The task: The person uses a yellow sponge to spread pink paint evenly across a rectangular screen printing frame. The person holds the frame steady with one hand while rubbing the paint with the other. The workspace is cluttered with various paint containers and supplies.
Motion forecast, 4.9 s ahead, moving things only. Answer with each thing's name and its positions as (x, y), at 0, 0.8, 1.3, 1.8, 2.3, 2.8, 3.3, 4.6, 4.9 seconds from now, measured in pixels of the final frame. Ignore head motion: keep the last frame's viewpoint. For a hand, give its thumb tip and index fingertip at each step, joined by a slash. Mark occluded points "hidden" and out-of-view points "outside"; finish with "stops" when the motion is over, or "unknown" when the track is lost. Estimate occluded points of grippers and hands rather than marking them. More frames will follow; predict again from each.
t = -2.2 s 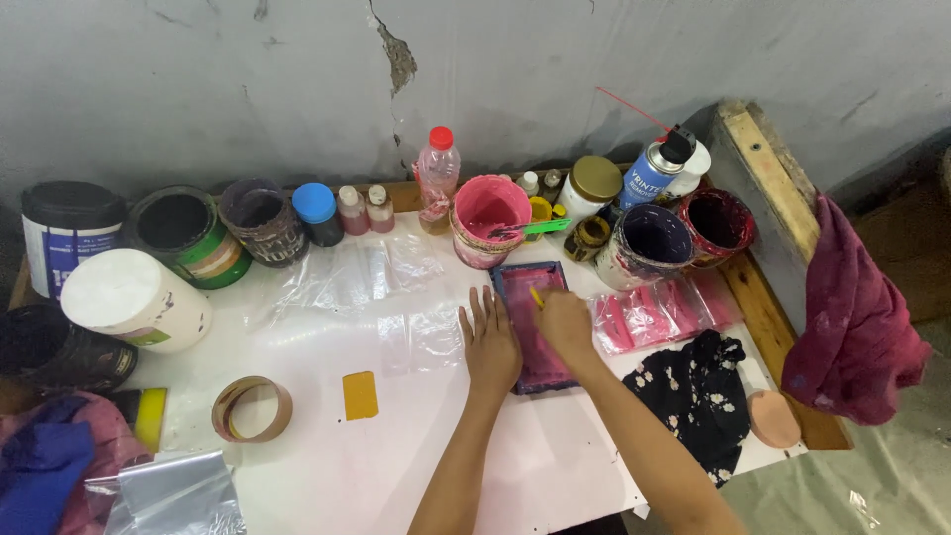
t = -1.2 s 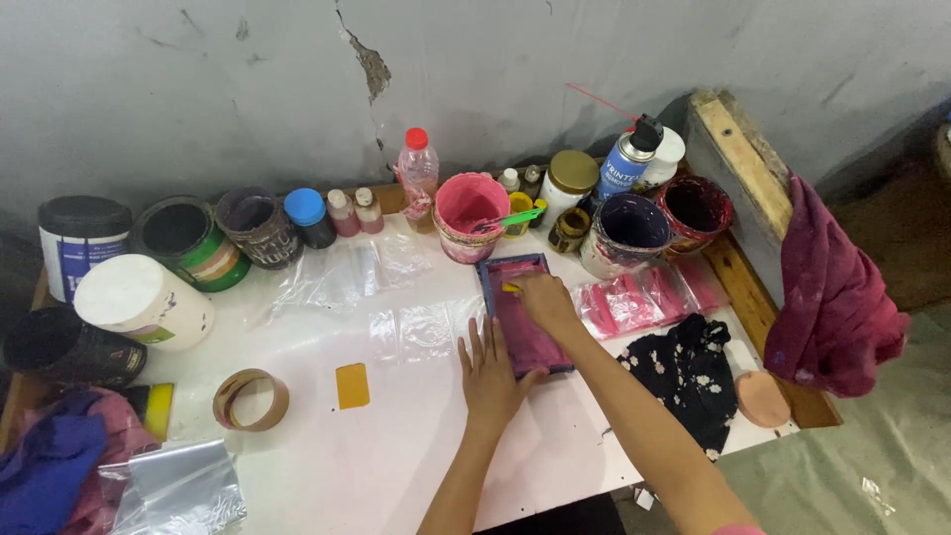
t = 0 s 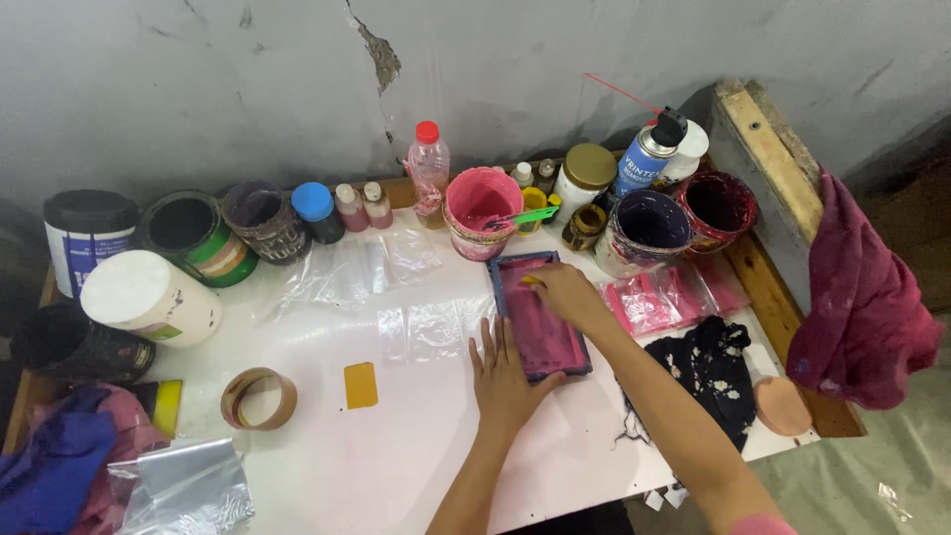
small yellow sponge: (530, 279) (525, 326) (539, 312) (534, 287) (549, 340) (551, 298) (534, 289) (529, 313) (537, 339)
right hand: (530, 286)/(522, 285) (531, 325)/(520, 324) (548, 313)/(535, 313) (537, 284)/(527, 285) (557, 341)/(548, 341) (550, 309)/(553, 309) (530, 295)/(536, 301) (535, 314)/(527, 314) (544, 352)/(535, 342)

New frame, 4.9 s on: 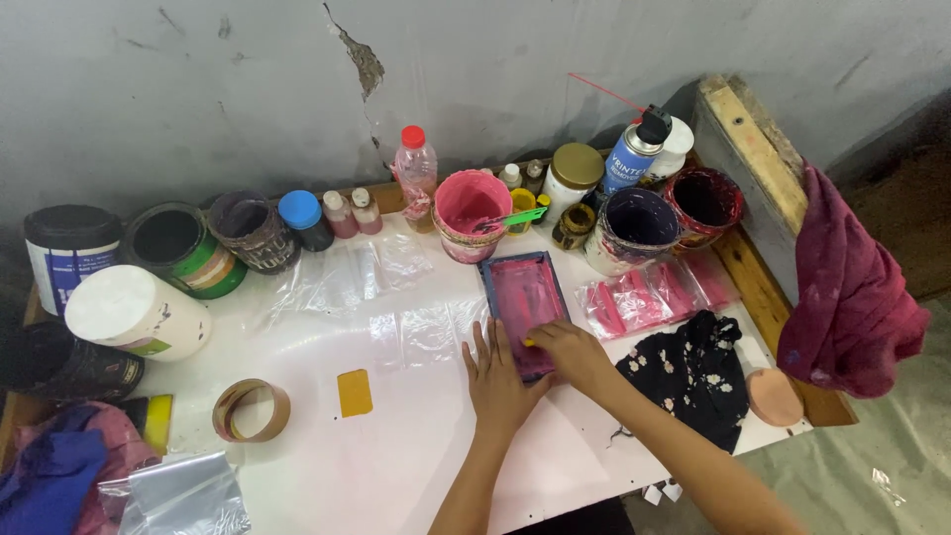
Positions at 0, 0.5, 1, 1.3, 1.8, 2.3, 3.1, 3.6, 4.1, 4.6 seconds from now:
small yellow sponge: (530, 340) (527, 289) (534, 316) (545, 354) (538, 358) (548, 310) (513, 296) (514, 290) (516, 284) (530, 329)
right hand: (538, 353)/(529, 343) (538, 292)/(521, 288) (546, 318)/(533, 316) (550, 370)/(543, 352) (547, 363)/(539, 363) (547, 324)/(546, 319) (521, 303)/(521, 296) (523, 298)/(521, 294) (519, 287)/(511, 282) (541, 331)/(527, 326)

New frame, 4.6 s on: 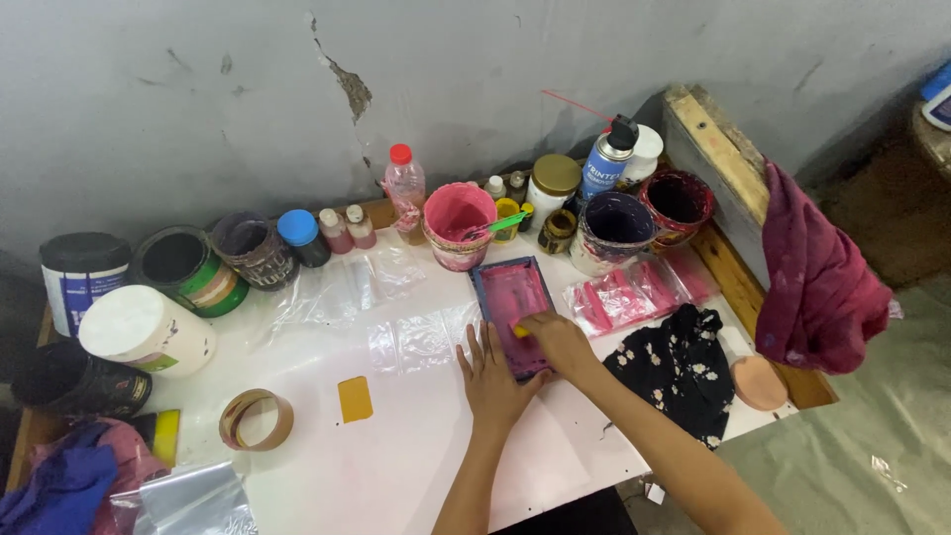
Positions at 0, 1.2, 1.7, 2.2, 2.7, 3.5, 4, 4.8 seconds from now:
small yellow sponge: (522, 330) (529, 338) (518, 301) (529, 338) (516, 289) (531, 344) (534, 298) (508, 311)
right hand: (532, 331)/(519, 327) (540, 357)/(530, 337) (532, 306)/(515, 296) (538, 341)/(527, 338) (523, 285)/(508, 285) (543, 352)/(533, 346) (537, 315)/(538, 312) (514, 318)/(516, 317)

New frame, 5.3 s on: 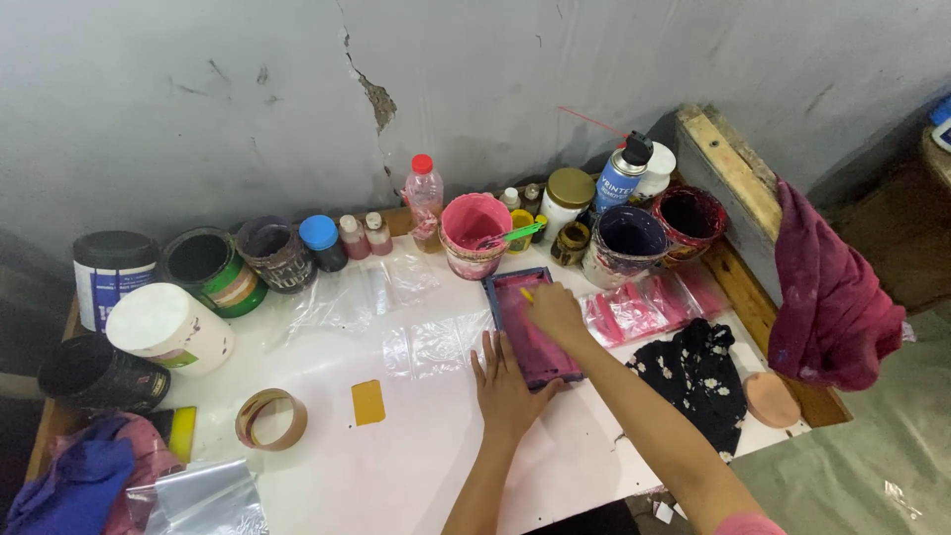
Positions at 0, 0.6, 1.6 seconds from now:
small yellow sponge: (528, 296) (523, 298) (544, 370)
right hand: (531, 300)/(535, 304) (528, 302)/(521, 294) (555, 381)/(547, 377)

